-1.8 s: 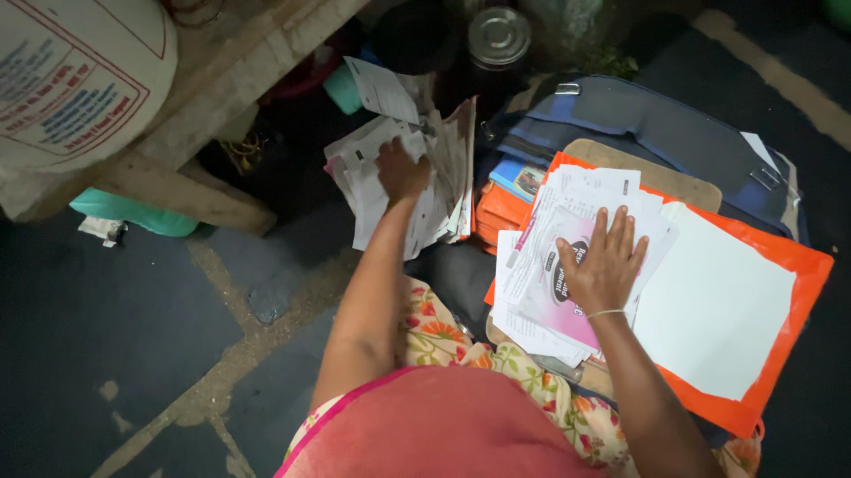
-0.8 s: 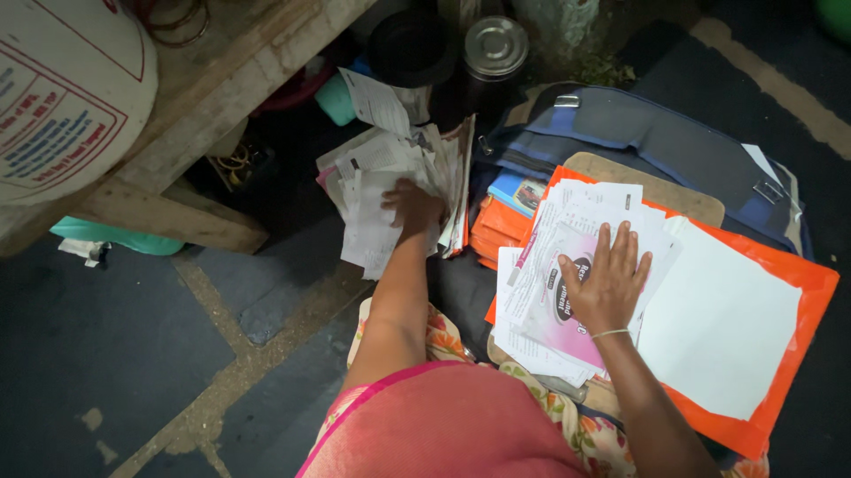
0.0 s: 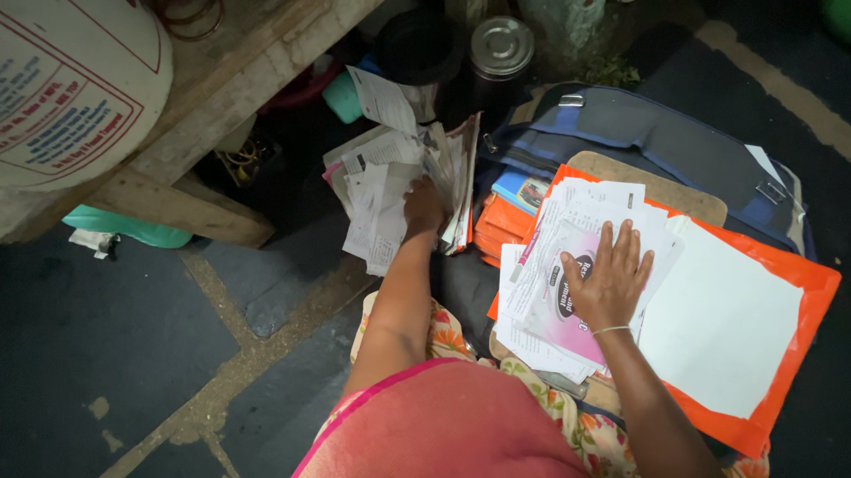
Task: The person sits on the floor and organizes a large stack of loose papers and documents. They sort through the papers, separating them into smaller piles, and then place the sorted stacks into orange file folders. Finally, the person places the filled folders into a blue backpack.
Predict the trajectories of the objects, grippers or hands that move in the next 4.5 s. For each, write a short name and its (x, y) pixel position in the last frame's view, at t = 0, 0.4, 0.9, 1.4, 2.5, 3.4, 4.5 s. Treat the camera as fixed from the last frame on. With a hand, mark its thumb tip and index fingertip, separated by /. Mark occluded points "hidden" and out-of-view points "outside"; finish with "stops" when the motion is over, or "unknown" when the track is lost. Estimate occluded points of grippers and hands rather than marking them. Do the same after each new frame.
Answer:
bunch of white printed sheets: (383, 212) (382, 212) (410, 176) (645, 254) (609, 280) (601, 290) (614, 284)
left hand: (434, 192)/(425, 180) (424, 196)/(423, 183) (398, 193)/(414, 165) (534, 253)/(570, 203) (534, 254)/(531, 233) (533, 248)/(544, 239) (525, 294)/(553, 258)
right hand: (564, 256)/(610, 225) (565, 258)/(610, 226) (563, 260)/(607, 228) (681, 264)/(639, 233) (552, 294)/(568, 244) (539, 331)/(551, 288) (546, 323)/(562, 279)

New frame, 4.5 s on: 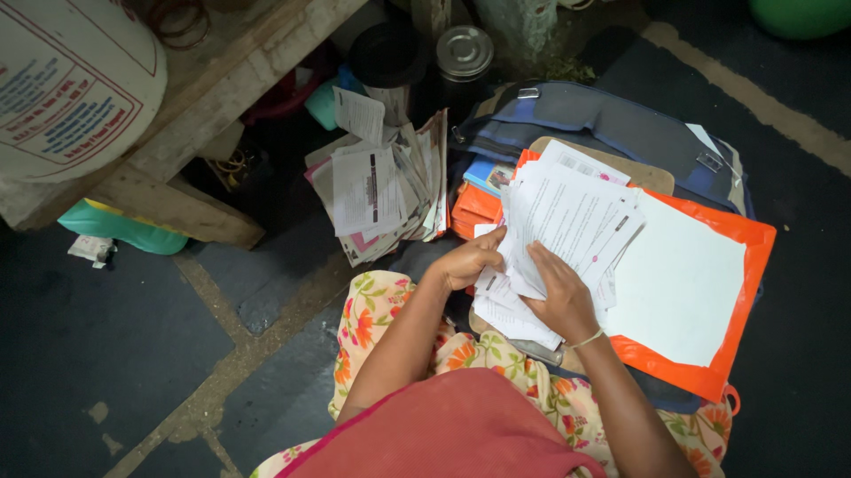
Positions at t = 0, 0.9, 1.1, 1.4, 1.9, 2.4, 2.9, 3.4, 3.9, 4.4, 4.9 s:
bunch of white printed sheets: (568, 235) (558, 235) (560, 221) (564, 218) (568, 235) (579, 238) (589, 227) (607, 218) (598, 208) (593, 207) (581, 234)
left hand: (501, 266)/(525, 233) (517, 241)/(524, 241) (508, 223)/(521, 243) (516, 232)/(525, 238) (523, 197)/(521, 207) (532, 231)/(512, 216) (539, 230)/(497, 194) (568, 272)/(542, 195) (528, 331)/(580, 276) (536, 319)/(576, 271) (491, 241)/(478, 223)
right hand: (520, 290)/(532, 248) (512, 297)/(529, 249) (549, 274)/(551, 253) (572, 267)/(567, 263) (523, 310)/(522, 263) (585, 249)/(615, 234) (590, 241)/(602, 226) (613, 209)/(645, 181) (584, 166)/(592, 159) (590, 172)/(598, 151) (535, 224)/(567, 191)

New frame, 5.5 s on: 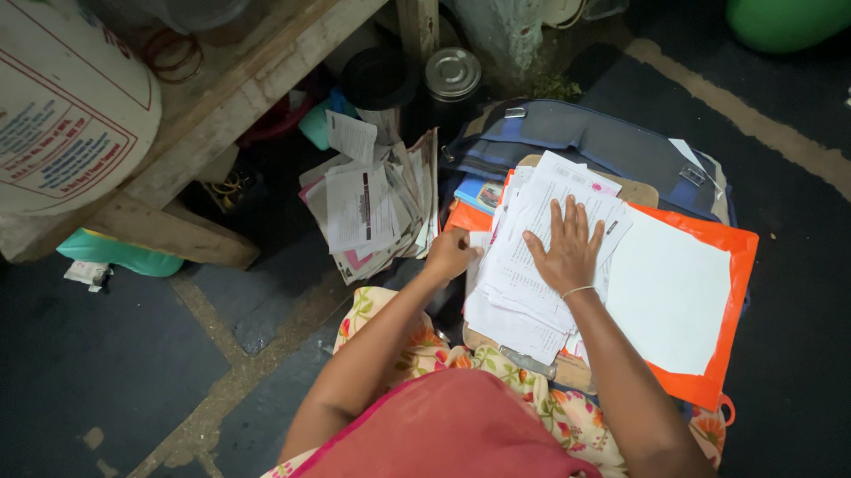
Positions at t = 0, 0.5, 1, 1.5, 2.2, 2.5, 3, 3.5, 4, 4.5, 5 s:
single white printed sheet: (476, 263) (505, 213) (573, 230) (587, 237) (587, 237) (587, 237) (587, 237) hidden hidden hidden hidden
thin bunch of white sheets with black label: (358, 207) (358, 207) (358, 207) (358, 207) (355, 202) (356, 200) (534, 166) (568, 240) (571, 226) stops
small folded printed sheet: (351, 137) (351, 137) (351, 137) (351, 137) (351, 137) (351, 137) (351, 137) (351, 137) (351, 137) (355, 124) (429, 114)
left hand: (479, 251)/(465, 252) (484, 163)/(487, 153) (541, 201)/(533, 193) (398, 175)/(387, 163) (402, 205)/(367, 190) (373, 199)/(369, 195) (493, 187)/(500, 163) (530, 222)/(516, 193) (408, 146)/(388, 133) (382, 149)/(360, 144) (400, 167)/(413, 118)
right hand: (526, 236)/(555, 203) (579, 219)/(583, 199) (571, 230)/(556, 216) (525, 232)/(551, 200) (525, 229)/(550, 197) (524, 231)/(549, 199) (639, 217)/(647, 197) (549, 237)/(557, 214) (528, 225)/(550, 194) (528, 224)/(551, 194) (542, 230)/(561, 203)

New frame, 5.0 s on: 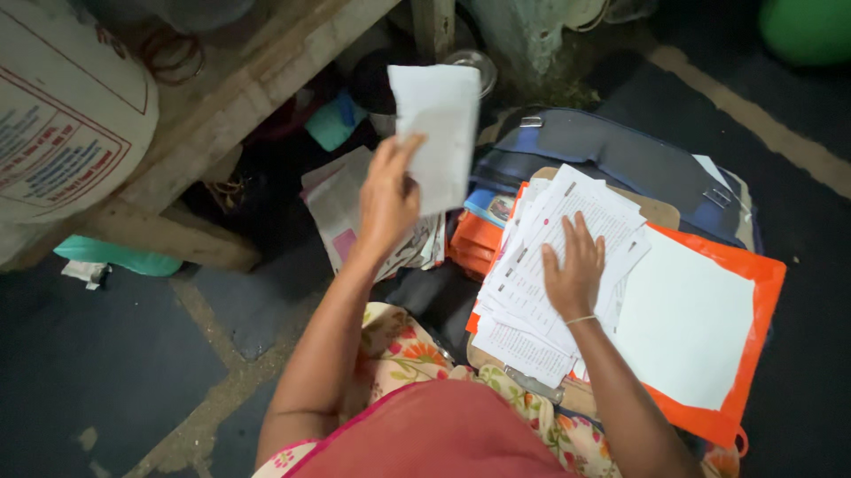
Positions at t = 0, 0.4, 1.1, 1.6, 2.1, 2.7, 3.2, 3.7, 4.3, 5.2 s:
small folded printed sheet: (435, 135) (582, 255) (591, 242) (591, 242) (591, 242) (591, 242) (591, 242) (591, 242) hidden hidden
bunch of white, yellow and pink papers: (338, 210) (338, 210) (338, 210) (353, 209) (362, 210) (358, 211) (362, 210) (360, 206) (588, 203) (576, 265)
left hand: (404, 186)/(419, 138) (530, 261)/(565, 230) (409, 190)/(386, 187) (426, 202)/(370, 191) (424, 214)/(386, 187) (412, 219)/(399, 196) (415, 218)/(400, 196) (383, 210)/(376, 188) (489, 244)/(522, 171) (529, 250)/(514, 211)
right hand: (548, 249)/(568, 222) (682, 249)/(684, 238) (531, 259)/(554, 225) (531, 256)/(554, 223) (529, 256)/(552, 223) (530, 257)/(551, 225) (529, 257)/(551, 224) (529, 259)/(551, 227) (686, 261)/(651, 235) (617, 268)/(654, 240)

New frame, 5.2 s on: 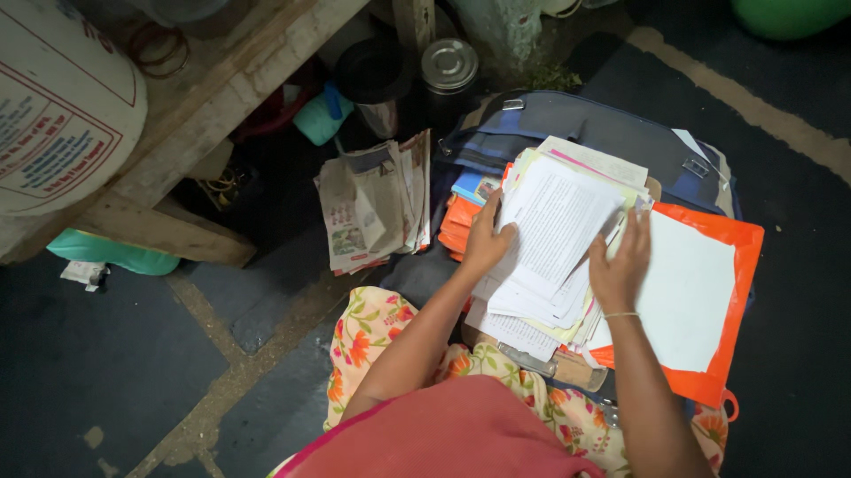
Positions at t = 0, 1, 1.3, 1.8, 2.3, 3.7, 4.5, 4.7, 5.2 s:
bunch of folded newspapers and sheets: (364, 206) (364, 206) (364, 206) (367, 200) (365, 197) (400, 123) (576, 241) stops
left hand: (513, 227)/(497, 189) (532, 246)/(507, 201) (526, 232)/(503, 197) (402, 182)/(381, 178) (413, 197)/(379, 188) (378, 177)/(383, 154) (525, 226)/(520, 210) (529, 231)/(503, 190) (515, 235)/(504, 185)
right hand: (598, 240)/(632, 211) (582, 244)/(624, 220) (538, 235)/(577, 203) (520, 224)/(549, 194) (521, 222)/(549, 191) (519, 226)/(546, 196) (614, 252)/(623, 237) (610, 253)/(631, 234) (591, 245)/(635, 207)

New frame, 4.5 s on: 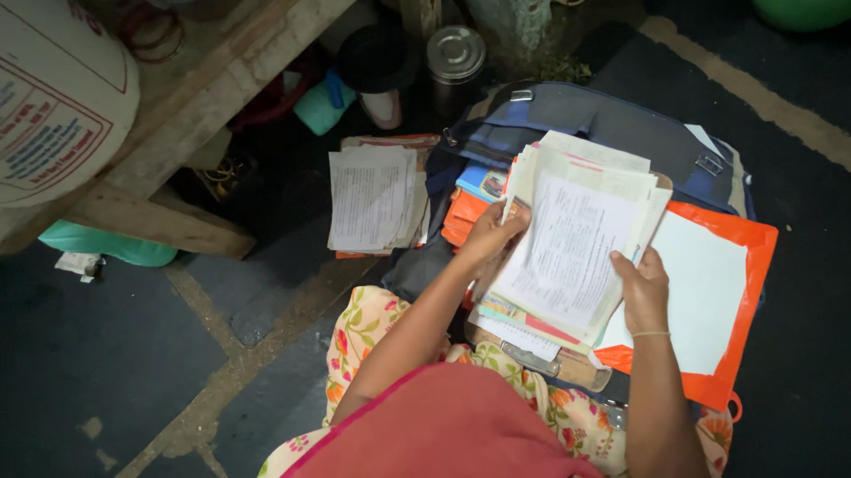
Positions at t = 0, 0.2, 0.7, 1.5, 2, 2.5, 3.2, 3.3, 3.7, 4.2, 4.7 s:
bunch of white handwritten and printed sheets: (371, 199) (371, 199) (371, 199) (371, 199) (370, 188) (363, 191) (520, 127) (572, 175) (566, 238) stops
left hand: (527, 226)/(522, 209) (531, 231)/(505, 189) (517, 234)/(506, 184) (420, 176)/(384, 158) (425, 203)/(385, 179) (389, 192)/(385, 189) (467, 167)/(467, 141) (508, 195)/(513, 178) (532, 238)/(533, 222) (521, 209)/(515, 195) (390, 199)/(388, 191)
right hand: (616, 253)/(625, 238) (612, 254)/(633, 235) (594, 246)/(640, 208) (527, 218)/(555, 186) (526, 215)/(554, 184) (525, 216)/(553, 185) (616, 210)/(637, 192) (704, 224)/(708, 207) (616, 226)/(629, 203) (536, 219)/(555, 187) (535, 218)/(554, 188)

